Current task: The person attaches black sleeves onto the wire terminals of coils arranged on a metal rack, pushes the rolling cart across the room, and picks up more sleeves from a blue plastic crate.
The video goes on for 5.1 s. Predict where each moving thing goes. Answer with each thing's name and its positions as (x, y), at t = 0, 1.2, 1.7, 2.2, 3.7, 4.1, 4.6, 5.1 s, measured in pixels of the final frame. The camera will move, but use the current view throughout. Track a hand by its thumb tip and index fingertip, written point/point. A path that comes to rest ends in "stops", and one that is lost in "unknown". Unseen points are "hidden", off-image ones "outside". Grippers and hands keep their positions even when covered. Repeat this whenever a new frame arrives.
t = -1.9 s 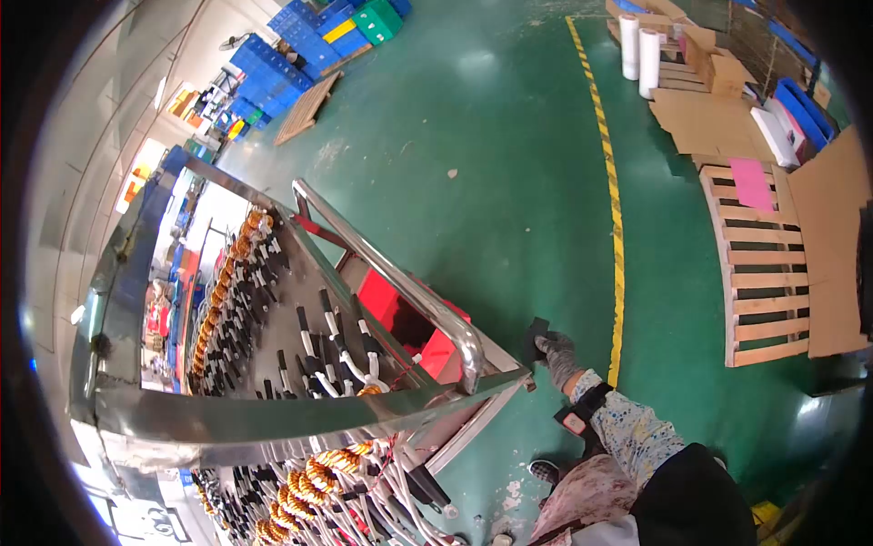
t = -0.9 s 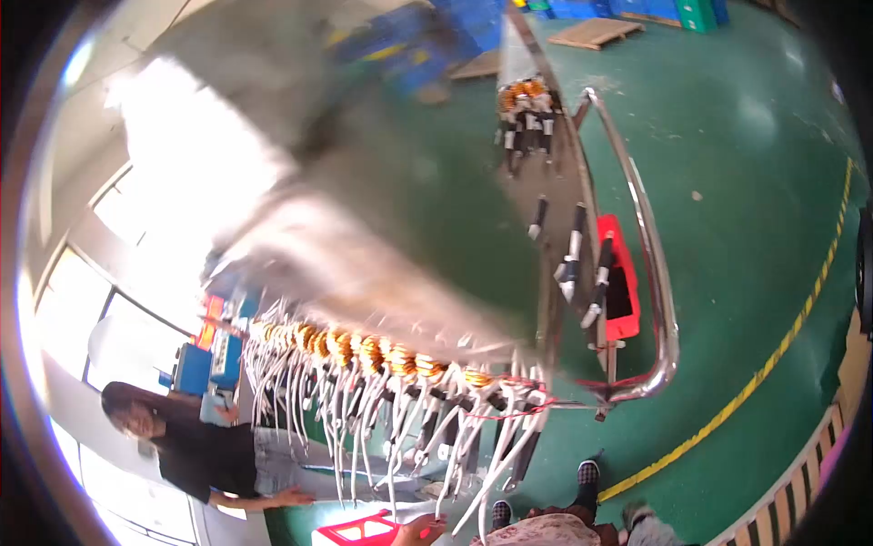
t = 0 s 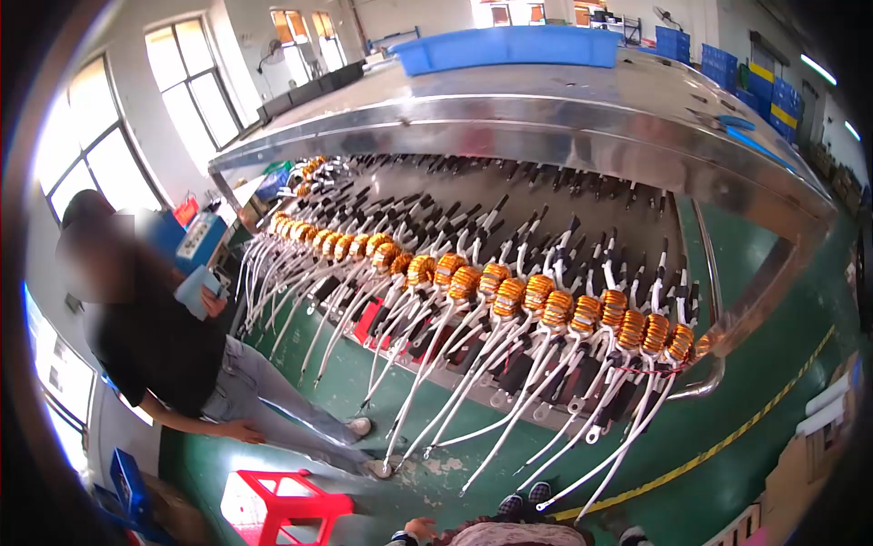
left hand: (440, 529)/(440, 521) (585, 520)/(591, 508) (601, 491)/(601, 478) (763, 452)/(752, 430) (744, 415)/(746, 407) (758, 379)/(757, 374) (748, 299)/(748, 297) (651, 335)/(644, 329)
right hand: (608, 509)/(610, 508) (744, 402)/(743, 401) (725, 476)/(719, 467) (729, 397)/(724, 393) (704, 426)/(702, 418) (762, 391)/(758, 390) (737, 393)/(735, 393) (731, 356)/(729, 355)

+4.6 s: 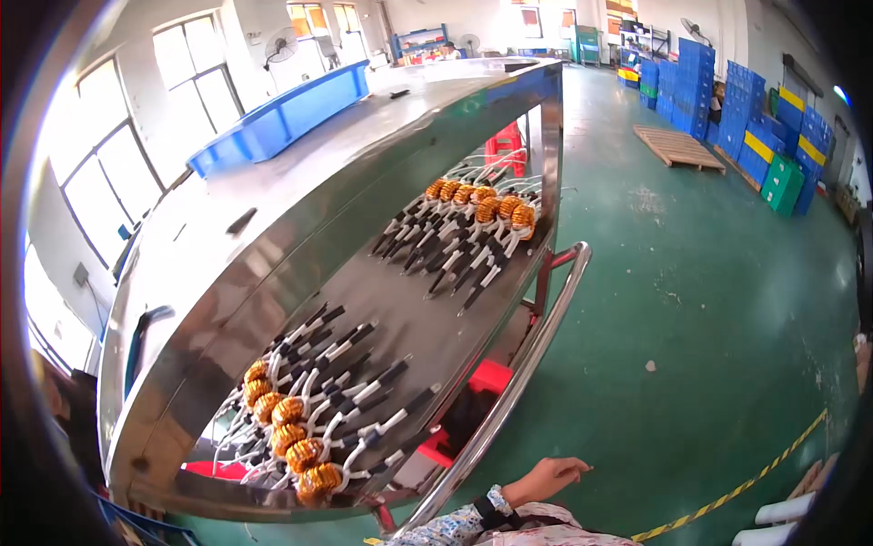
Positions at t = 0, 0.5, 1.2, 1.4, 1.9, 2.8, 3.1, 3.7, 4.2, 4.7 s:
blue plastic crate: hidden hidden hidden (384, 241) (384, 241) (384, 241) (384, 241) (437, 228) (487, 218) (567, 223)
left hand: (575, 468)/(584, 462) (493, 430)/(491, 419) (573, 347)/(569, 351) (576, 325)/(571, 329) (575, 307)/(561, 326) (551, 277)/(549, 282) unknown
right hand: (601, 527)/(602, 524) (643, 465)/(642, 461) (666, 319)/(662, 322) (682, 320)/(682, 322) (642, 257)/(644, 259) (473, 205)/(470, 209) unknown

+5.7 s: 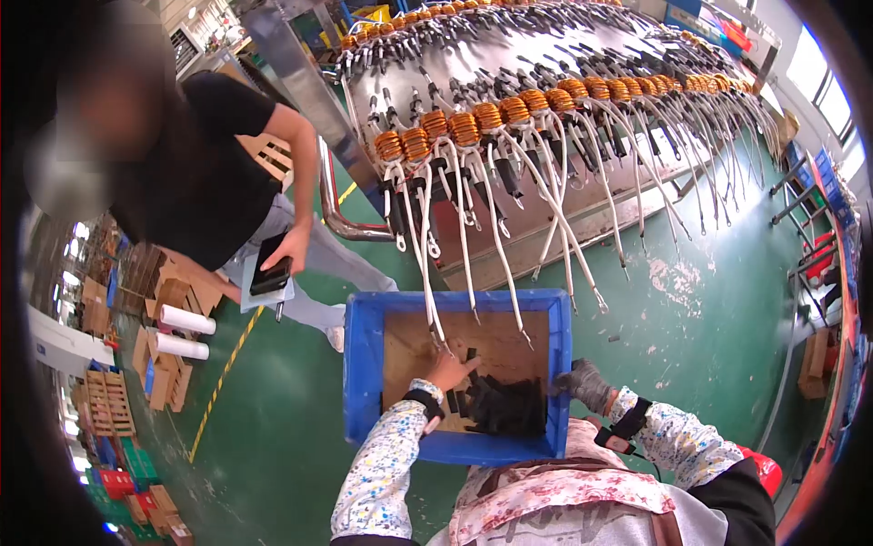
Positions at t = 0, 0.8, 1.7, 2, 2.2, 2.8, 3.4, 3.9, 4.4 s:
blue plastic crate: (458, 375) (472, 375) (488, 364) (494, 360) (496, 359) (480, 377) (477, 360) (521, 322) (556, 263)
bunch of black sleeves: (502, 405) (597, 435) (600, 433) (546, 397) (507, 390) (539, 453) (459, 397) (458, 304) (603, 170)
left hand: (484, 363)/(466, 338) (525, 410)/(547, 387) (525, 409)/(552, 382) (496, 373)/(511, 355) (471, 370)/(482, 344) (492, 422)/(509, 393) (482, 362)/(480, 355) (492, 336)/(492, 326) (531, 288)/(533, 287)
right hand: (553, 377)/(554, 381) (556, 380)/(562, 384) (572, 380)/(575, 386) (580, 380)/(579, 386) (578, 384)/(578, 390) (561, 389)/(568, 397) (559, 370)/(555, 378) (588, 360)/(583, 364) (601, 303)/(595, 308)

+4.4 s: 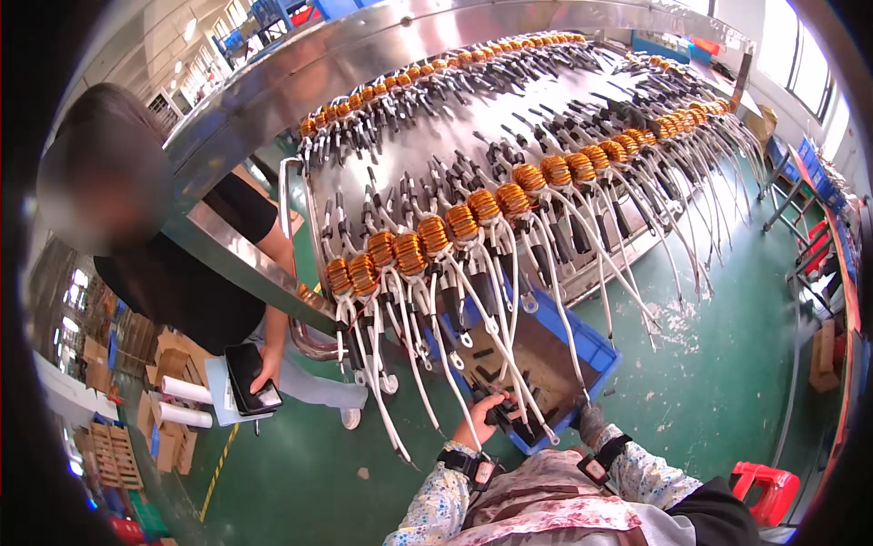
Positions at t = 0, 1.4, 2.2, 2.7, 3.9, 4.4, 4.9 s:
blue plastic crate: (525, 362) (507, 321) stops
bunch of black sleeves: (496, 407) (385, 483) (338, 486) (350, 469) (330, 453) (328, 454) (354, 454)
left hand: (498, 394)/(501, 393) (400, 493)/(400, 489) (358, 489)/(358, 479) (368, 471)/(368, 460) (350, 460)/(350, 449) (347, 457)/(350, 451) (372, 463)/(372, 455)
right hand: (576, 392)/(570, 397) (519, 451)/(518, 451) (360, 409)/(352, 401) (350, 387)/(347, 389) (356, 356)/(347, 368) (358, 346)/(342, 357) (329, 427)/(328, 411)

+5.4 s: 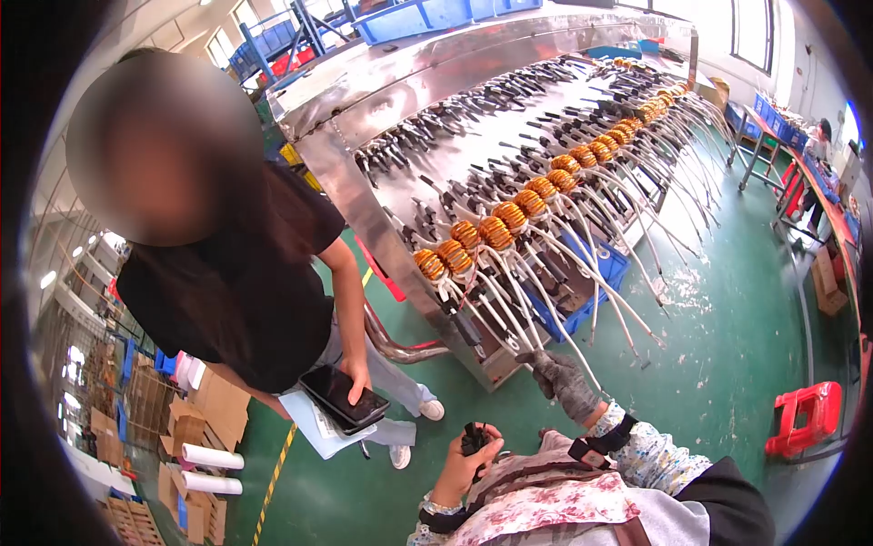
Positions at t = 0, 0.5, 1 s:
bunch of black sleeves: (475, 441) (485, 416) (508, 400)
single black sleeve: (525, 358) (528, 336) (525, 340)
left hand: (498, 440)/(494, 431) (507, 413)/(508, 395) (524, 398)/(524, 398)
right hand: (542, 350)/(525, 356) (538, 349)/(530, 349) (522, 346)/(520, 337)

